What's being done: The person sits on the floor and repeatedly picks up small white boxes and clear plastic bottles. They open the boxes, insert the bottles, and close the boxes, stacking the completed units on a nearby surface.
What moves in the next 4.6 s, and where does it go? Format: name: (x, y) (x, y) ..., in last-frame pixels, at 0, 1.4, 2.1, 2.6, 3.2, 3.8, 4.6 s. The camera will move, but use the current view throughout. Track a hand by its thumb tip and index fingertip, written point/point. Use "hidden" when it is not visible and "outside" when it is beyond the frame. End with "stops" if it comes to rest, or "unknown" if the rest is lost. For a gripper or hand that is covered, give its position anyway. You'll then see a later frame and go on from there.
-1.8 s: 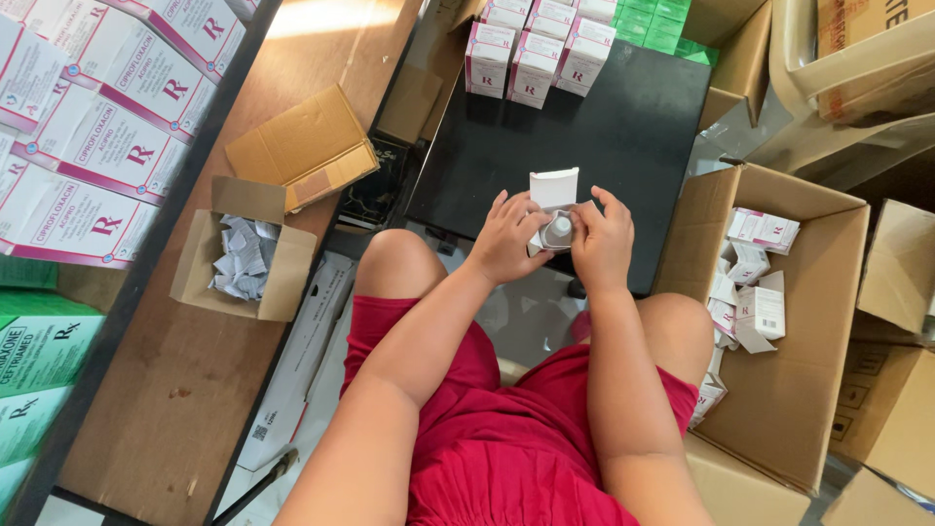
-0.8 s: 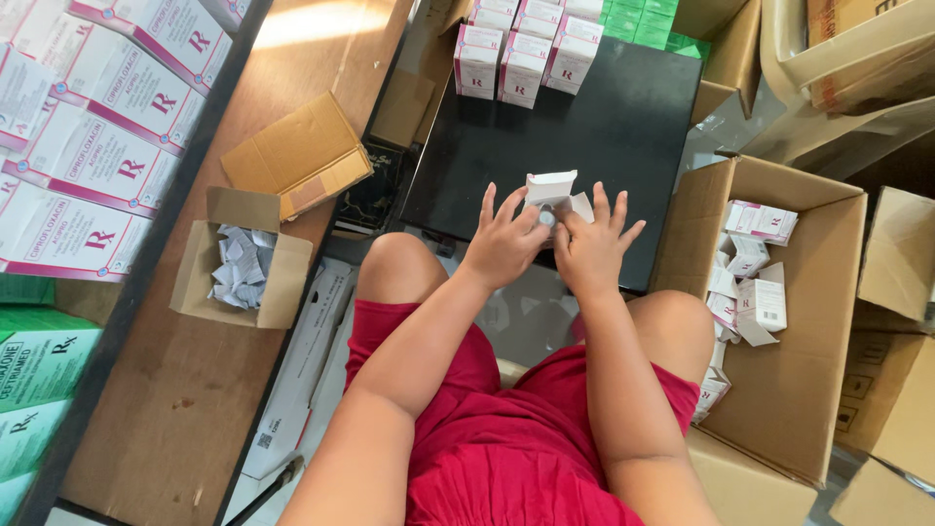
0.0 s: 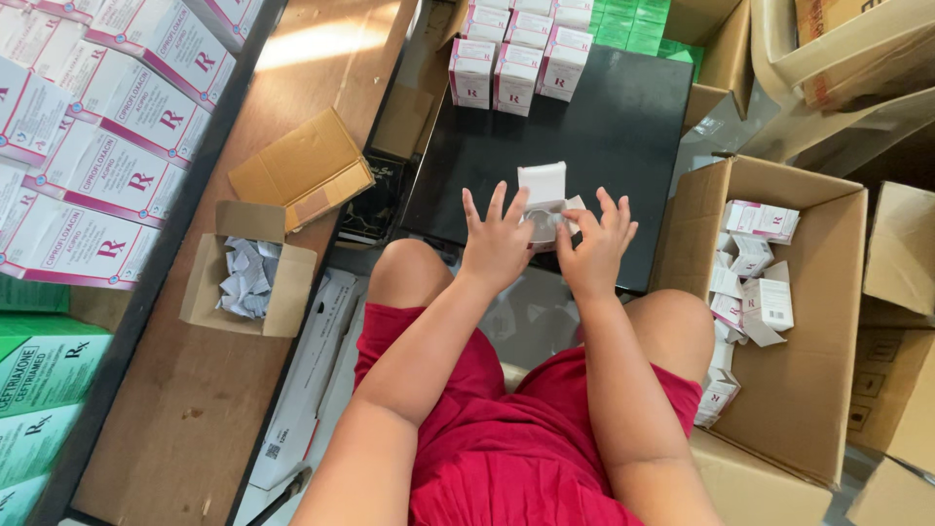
white and pink medicine box: (545, 213) (541, 217) (541, 217) (554, 209) (567, 117) (557, 106) (557, 106)
left hand: (525, 251)/(522, 235) (525, 244)/(533, 213) (532, 244)/(521, 194) (533, 255)/(536, 190) (537, 263)/(547, 222) (541, 270)/(552, 230) (701, 405)/(724, 392)
right hand: (560, 227)/(566, 216) (559, 226)/(555, 214) (540, 228)/(541, 216) (548, 224)/(550, 212) (561, 124)/(563, 112) (638, 201)/(653, 151) outside/(671, 518)

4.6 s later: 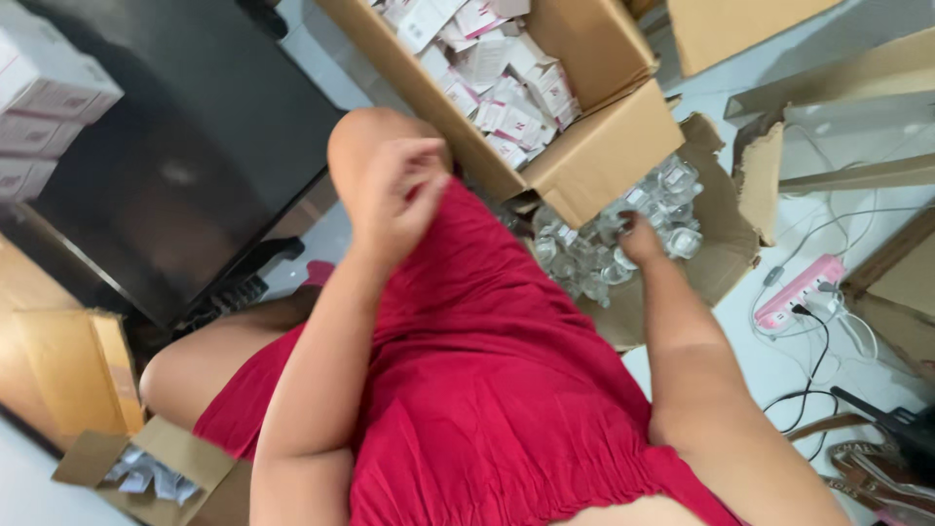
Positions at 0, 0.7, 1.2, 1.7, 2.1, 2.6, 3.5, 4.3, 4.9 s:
clear plastic bottle: hidden hidden (620, 256) (310, 117) (193, 162) (195, 156) (199, 155) (166, 193) (166, 193)
white and pink medicine box: hidden hidden hidden (426, 12) (426, 12) (426, 12) (415, 5) outside (219, 243)
left hand: (437, 183)/(431, 153) (545, 162)/(543, 138) (561, 221)/(562, 161) (350, 113)/(288, 97) (220, 144)/(169, 157) (225, 145)/(171, 155) (231, 146)/(174, 150) (201, 193)/(124, 244) (270, 254)/(257, 231)
right hand: (609, 229)/(615, 205) (614, 192)/(609, 196) (630, 260)/(644, 250) (452, 128)/(449, 86) (480, 76)/(481, 65) (406, 26)/(414, 38) outside/(396, 9) (482, 19)/(482, 25) (265, 254)/(253, 225)

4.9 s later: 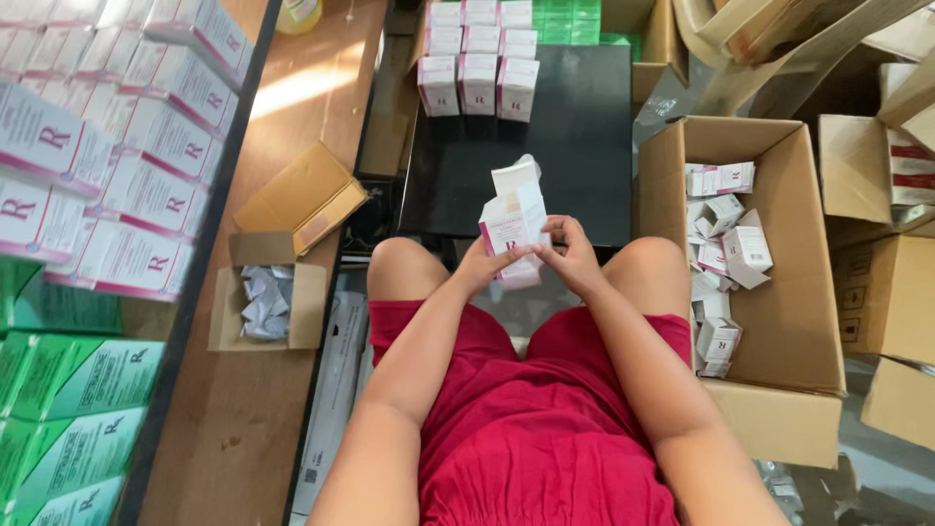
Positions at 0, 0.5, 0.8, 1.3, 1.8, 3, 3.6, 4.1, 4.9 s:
white and pink medicine box: (513, 224) (507, 229) (490, 219) (513, 230) (521, 226) (506, 217) (464, 203) (492, 209) (501, 211)
left hand: (520, 256)/(516, 238) (498, 226)/(510, 222) (483, 228)/(491, 218) (511, 241)/(509, 222) (511, 237)/(513, 214) (491, 217)/(509, 213) (450, 199)/(468, 194) (491, 220)/(495, 204) (501, 236)/(510, 217)
right hand: (533, 254)/(545, 236) (541, 254)/(556, 233) (528, 264)/(520, 252) (512, 294)/(498, 275) (538, 265)/(531, 247) (519, 269)/(516, 246) (509, 279)/(498, 266) (542, 245)/(537, 230) (538, 242)/(542, 226)

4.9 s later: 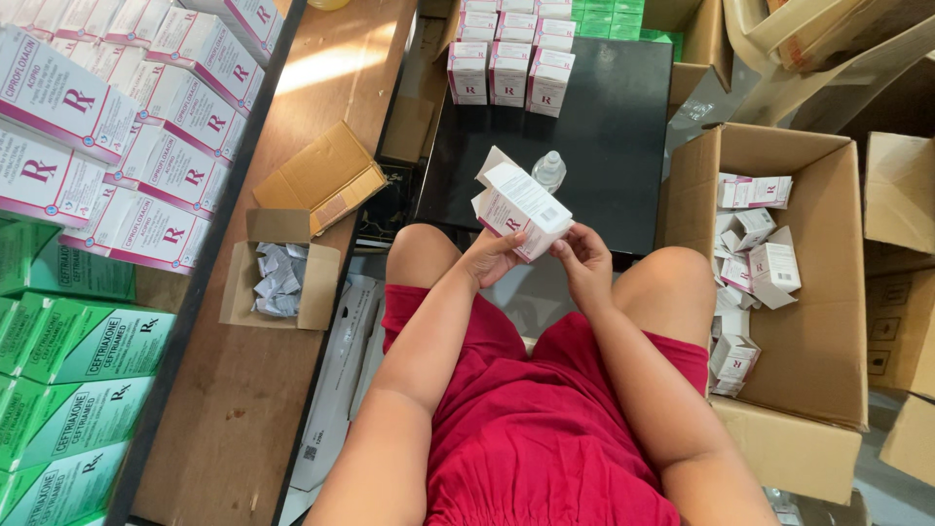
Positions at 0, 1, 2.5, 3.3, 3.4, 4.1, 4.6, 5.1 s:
clear plastic bottle: (549, 171) (549, 171) (549, 171) (549, 171) (549, 171) (549, 171) (552, 170) (590, 179)
white and pink medicine box: (522, 207) (531, 204) (550, 241) (510, 191) (504, 186) (500, 186) (505, 194) (506, 187)
left hand: (520, 234)/(529, 214) (527, 234)/(524, 214) (534, 260)/(525, 206) (507, 225)/(479, 178) (511, 223)/(473, 180) (504, 222)/(476, 182) (525, 220)/(474, 181) (523, 221)/(476, 181)
right hand: (558, 243)/(563, 226) (537, 251)/(567, 212) (530, 271)/(532, 244) (512, 241)/(499, 208) (511, 233)/(502, 193) (506, 216)/(497, 200) (558, 197)/(553, 166) (606, 187)/(616, 180)

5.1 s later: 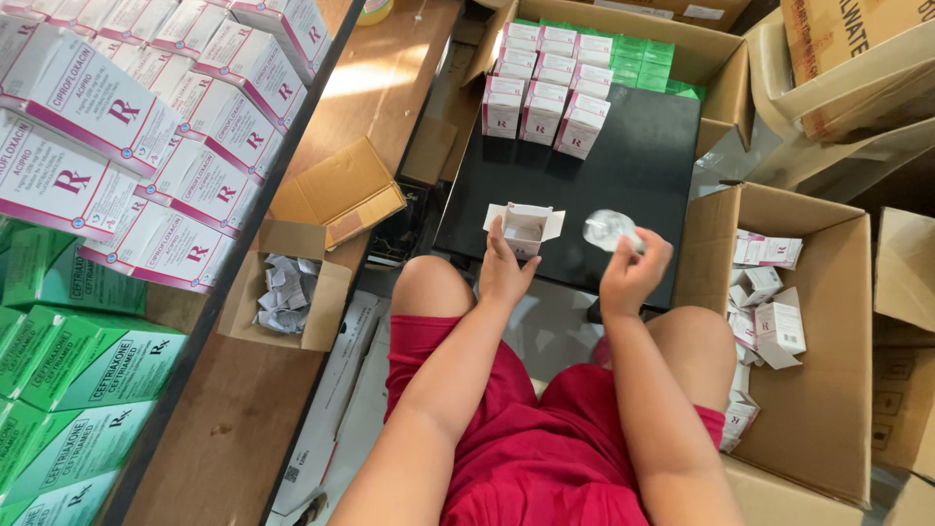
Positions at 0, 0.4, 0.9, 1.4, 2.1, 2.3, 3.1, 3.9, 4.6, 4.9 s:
clear plastic bottle: (611, 231) (536, 229) (531, 232) (538, 226) hidden hidden hidden hidden hidden hidden
white and pink medicine box: (523, 228) (532, 224) (534, 226) (542, 228) (534, 230) (555, 225) (551, 234) stops
left hand: (536, 262)/(494, 220) (528, 265)/(507, 222) (534, 272)/(508, 224) (538, 268)/(497, 218) (548, 266)/(504, 217) (552, 278)/(528, 221) (551, 279)/(520, 218) (549, 280)/(523, 220) (545, 282)/(533, 225) (544, 281)/(535, 226)
right hand: (624, 239)/(636, 234) (532, 230)/(541, 225) (526, 231)/(535, 226) (545, 251)/(559, 226) (538, 256)/(549, 218) (551, 239)/(560, 218) (563, 238)/(558, 215) (565, 244)/(561, 232) (564, 242)/(564, 234) (547, 266)/(565, 241)

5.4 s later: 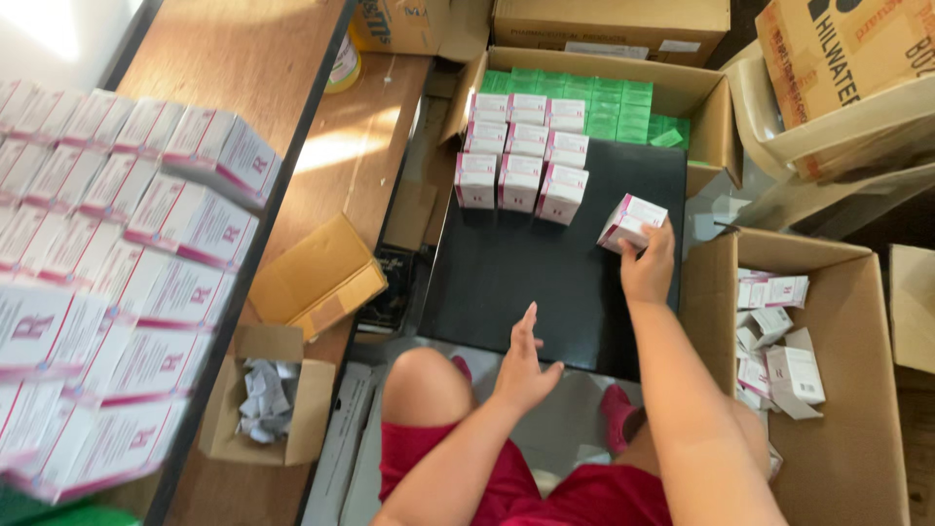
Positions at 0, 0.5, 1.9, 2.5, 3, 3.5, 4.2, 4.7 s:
white and pink medicine box: (631, 224) (605, 137) (560, 138) stops
clear plastic bottle: hidden hidden hidden hidden hidden outside (566, 298) (575, 304)
left hand: (560, 368)/(531, 306) (564, 368)/(556, 332) (591, 419)/(600, 399) outside outside outside (598, 302)/(572, 284) (594, 311)/(565, 282)
right hand: (622, 241)/(647, 228) (608, 157)/(619, 134) outside outside outside outside (722, 509)/(735, 490) (712, 432)/(722, 419)

